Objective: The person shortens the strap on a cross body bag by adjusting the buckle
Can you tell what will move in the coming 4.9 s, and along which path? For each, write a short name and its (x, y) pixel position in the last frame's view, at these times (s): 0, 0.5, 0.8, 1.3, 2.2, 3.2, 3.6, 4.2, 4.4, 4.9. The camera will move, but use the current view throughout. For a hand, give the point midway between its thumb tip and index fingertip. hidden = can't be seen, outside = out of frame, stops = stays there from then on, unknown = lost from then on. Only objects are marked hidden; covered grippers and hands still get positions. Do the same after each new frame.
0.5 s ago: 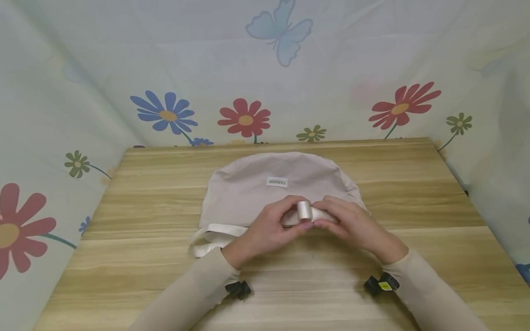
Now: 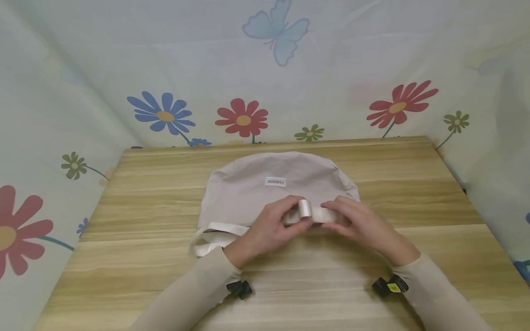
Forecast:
cream bag strap with buckle: (306, 211) (307, 211) (312, 212) (321, 213) (317, 215) (327, 214) stops
left hand: (304, 213) (304, 213) (311, 214) (317, 216) (314, 218) (321, 218) (316, 218) (316, 219) stops
right hand: (315, 215) (317, 216) (317, 217) (322, 219) (326, 215) (326, 216) (324, 219) stops

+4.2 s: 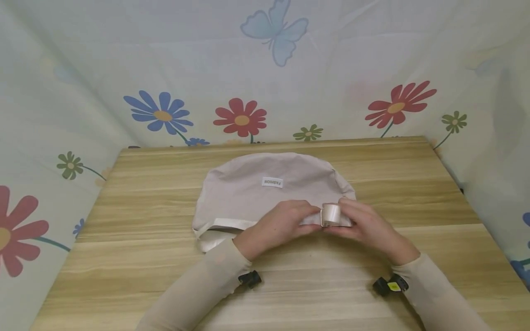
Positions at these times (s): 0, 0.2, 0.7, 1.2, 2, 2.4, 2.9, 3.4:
cream bag strap with buckle: (325, 215) (325, 216) (324, 218) (318, 219) (307, 221) (316, 220) stops
left hand: (314, 220) (315, 220) (311, 222) (288, 221) (255, 227) (300, 223) (312, 222) (294, 223)

